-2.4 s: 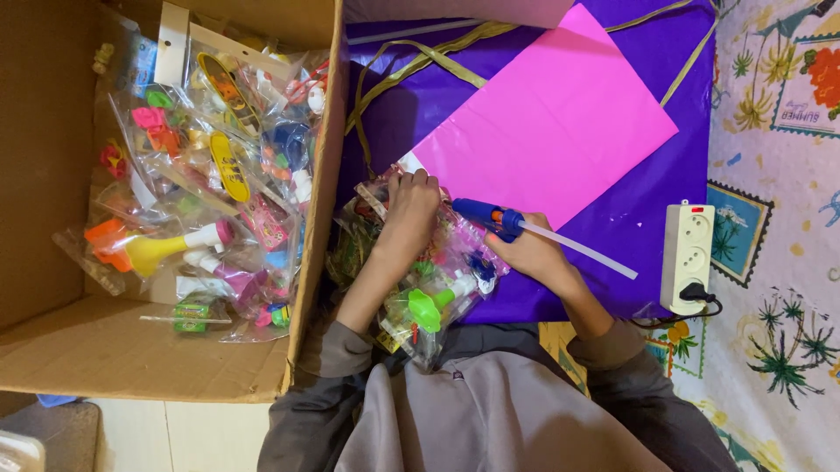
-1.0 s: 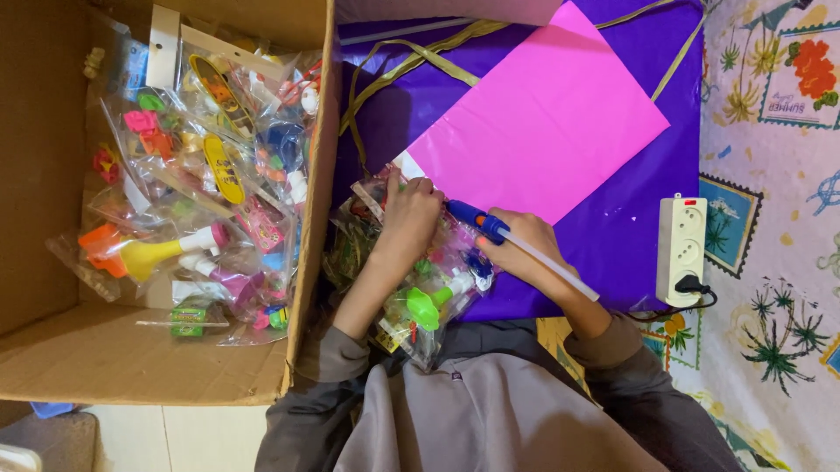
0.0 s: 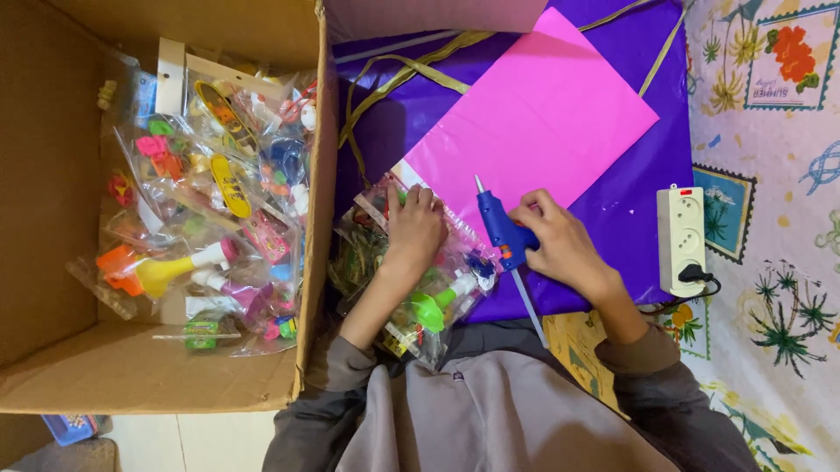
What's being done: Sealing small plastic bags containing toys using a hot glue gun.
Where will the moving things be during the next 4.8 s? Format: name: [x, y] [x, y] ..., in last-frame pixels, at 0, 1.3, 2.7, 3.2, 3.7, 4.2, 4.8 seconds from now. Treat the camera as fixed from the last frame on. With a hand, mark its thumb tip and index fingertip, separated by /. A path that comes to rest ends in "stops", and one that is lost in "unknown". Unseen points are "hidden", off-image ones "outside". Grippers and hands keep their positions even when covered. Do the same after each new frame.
blue hot glue gun: [503, 231] [553, 227] stops
clear bag with red and green toy: [378, 214] [421, 235] [407, 220] [425, 229] [432, 224] [422, 229] [416, 244]
left hand: [441, 221]/[437, 207] [425, 177]/[417, 178] [364, 168]/[377, 159] [430, 180]/[419, 182] [419, 195]/[415, 182] [406, 178]/[399, 178] [405, 225]/[392, 237]
right hand: [531, 249]/[515, 221] [461, 223]/[439, 205] [445, 225]/[423, 205] [454, 217]/[445, 207] [460, 222]/[445, 210] [463, 223]/[452, 215] [451, 217]/[442, 213]

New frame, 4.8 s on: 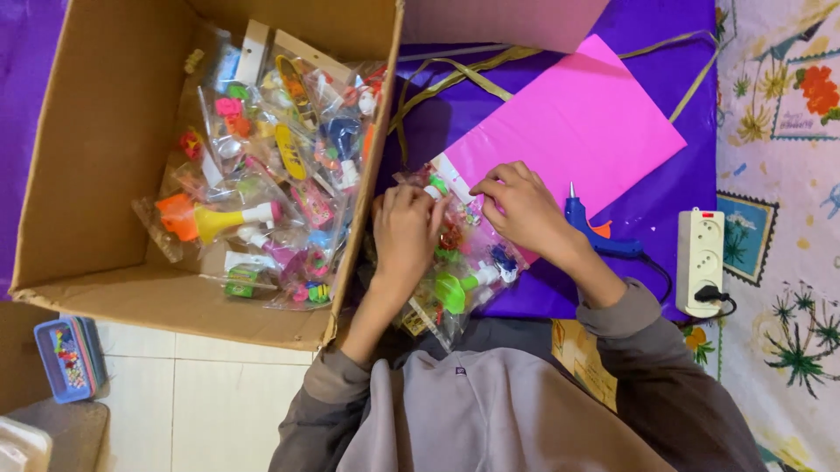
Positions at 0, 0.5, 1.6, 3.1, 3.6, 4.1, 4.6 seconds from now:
clear bag with pink and green toy: hidden hidden hidden [242, 241] [242, 234] [325, 169] [331, 260]
clear bag with red and green toy: [450, 226] [438, 244] stops
left hand: [445, 203]/[431, 213] [396, 265]/[392, 261] [247, 265]/[258, 281] [252, 254]/[195, 235] [241, 263]/[204, 241] [363, 291]/[288, 242] [353, 267]/[329, 217]
right hand: [488, 202]/[479, 198] [412, 202]/[398, 202] [349, 286]/[342, 265] [270, 244]/[242, 234] [266, 243]/[218, 198] [333, 164]/[318, 134] [366, 281]/[329, 270]

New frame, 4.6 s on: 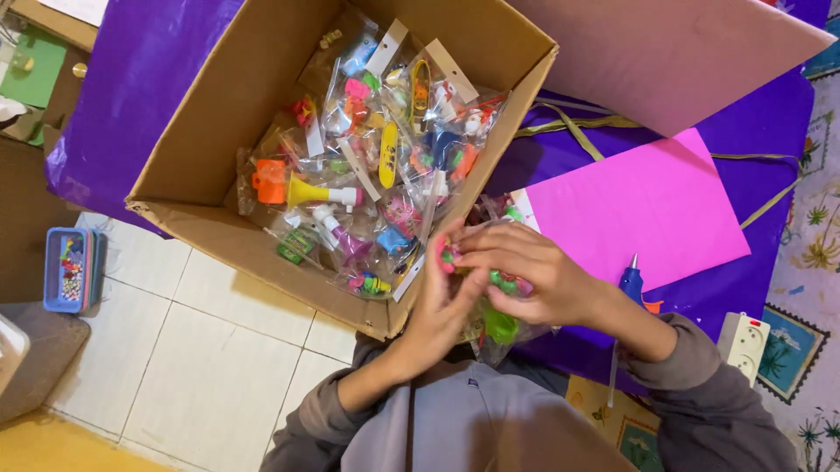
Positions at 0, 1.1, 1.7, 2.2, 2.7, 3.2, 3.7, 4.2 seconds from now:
clear bag with pink and green toy: [454, 257] [364, 263] [360, 257] [355, 255] [346, 251] [381, 282] [506, 249] [536, 243]
bagged yellow toy skateboard: [388, 153] [362, 93] [361, 133] [317, 146] stops
left hand: [482, 270]/[457, 217] [374, 261]/[357, 251] [364, 259]/[356, 243] [364, 253]/[352, 240] [351, 248]/[341, 224] [405, 272]/[386, 245] [524, 256]/[513, 221] [548, 247]/[533, 231]
right hand: [478, 285]/[455, 265] [389, 127]/[374, 105] [365, 182]/[334, 130] [386, 217]/[369, 204] [397, 227]/[383, 205] [433, 216]/[396, 188] [553, 273]/[527, 239] [576, 260]/[562, 255]

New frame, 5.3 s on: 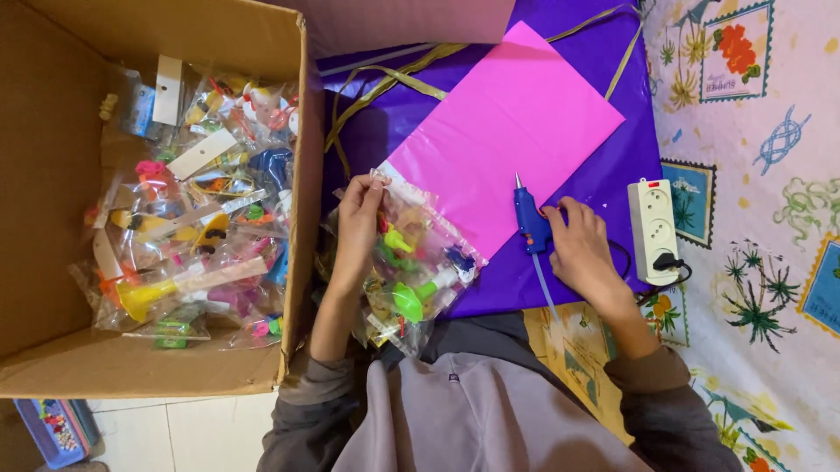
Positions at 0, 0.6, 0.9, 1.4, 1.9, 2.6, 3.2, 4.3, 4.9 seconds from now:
blue hot glue gun: [532, 223] [500, 211] [466, 179] [431, 154] stops
clear bag with pink and green toy: [399, 226] [398, 231] [387, 226] [403, 212] [410, 210] stops
left hand: [375, 187]/[387, 188] [380, 193]/[385, 185] [369, 188]/[369, 179] [382, 198]/[386, 183] [393, 191]/[396, 175] [397, 193]/[398, 179] stops
right hand: [559, 255]/[547, 211] [505, 233]/[501, 210] [470, 205]/[469, 190] [448, 178]/[447, 157] [447, 180]/[443, 158] [445, 176]/[442, 156] [447, 179]/[443, 160] stops

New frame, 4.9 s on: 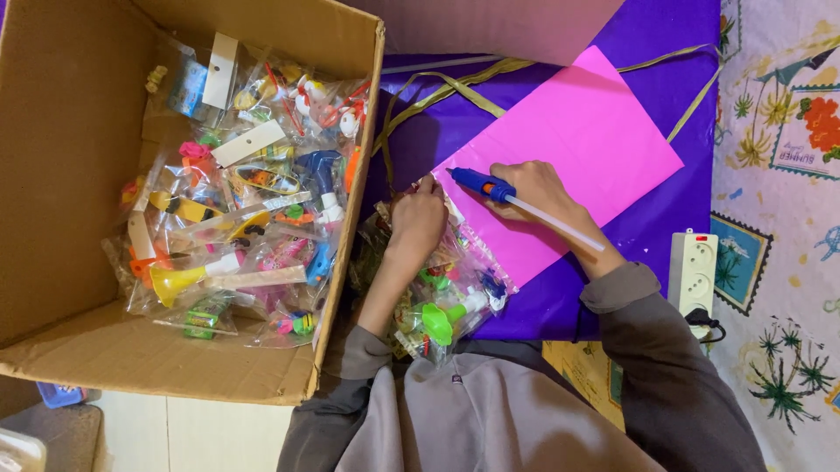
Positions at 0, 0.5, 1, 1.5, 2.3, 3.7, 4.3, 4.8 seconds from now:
blue hot glue gun: [486, 185] [483, 184] [488, 176] [529, 215] [568, 231] stops
clear bag with pink and green toy: [448, 226] [447, 226] [447, 225] [446, 227] [453, 223] [447, 213] stops
left hand: [438, 210]/[438, 194] [436, 208]/[436, 192] [436, 208]/[437, 193] [436, 208]/[436, 193] [450, 172]/[453, 173] [428, 189]/[442, 174] [430, 189]/[443, 171] [434, 187]/[449, 165]
right hand: [495, 202]/[496, 188] [489, 197]/[498, 190] [479, 194]/[494, 196] [548, 228]/[530, 196] [482, 206]/[477, 171] [471, 200]/[454, 177] [466, 208]/[455, 180] [472, 203]/[461, 197]

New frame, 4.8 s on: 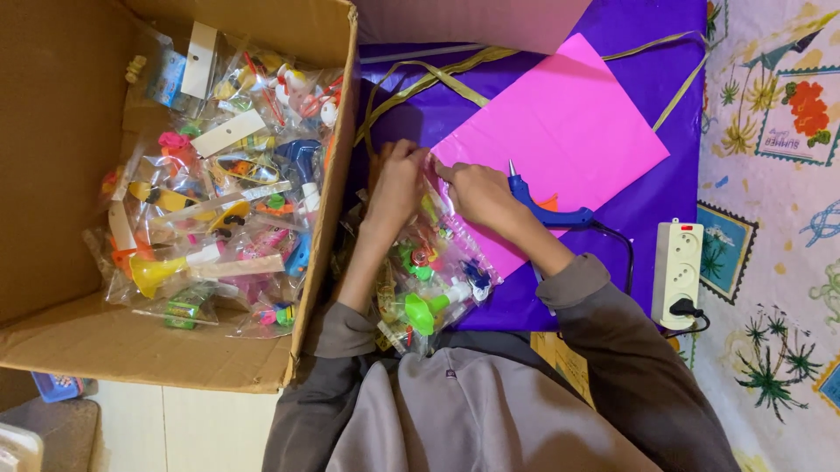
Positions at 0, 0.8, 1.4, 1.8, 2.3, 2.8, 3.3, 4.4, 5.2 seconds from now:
blue hot glue gun: [533, 207] [533, 207] [533, 207] [534, 216] [543, 207] [513, 202] [477, 191] stops
clear bag with pink and green toy: [428, 203] [435, 204] [434, 202] [441, 204] [447, 205] [433, 211] [427, 204] stops
left hand: [417, 177]/[431, 154] [425, 181]/[428, 161] [424, 184]/[425, 160] [439, 186]/[434, 164] [450, 215]/[438, 172] [434, 183]/[430, 171] [427, 160]/[426, 167] [429, 163]/[430, 170] [432, 161]/[432, 172]
right hand: [453, 192]/[443, 186] [454, 189]/[438, 175] [566, 236]/[552, 191] [551, 236]/[540, 200] [518, 220]/[523, 207] [494, 216]/[503, 209] [475, 210]/[481, 196] [470, 207]/[482, 202] [475, 206]/[487, 206]

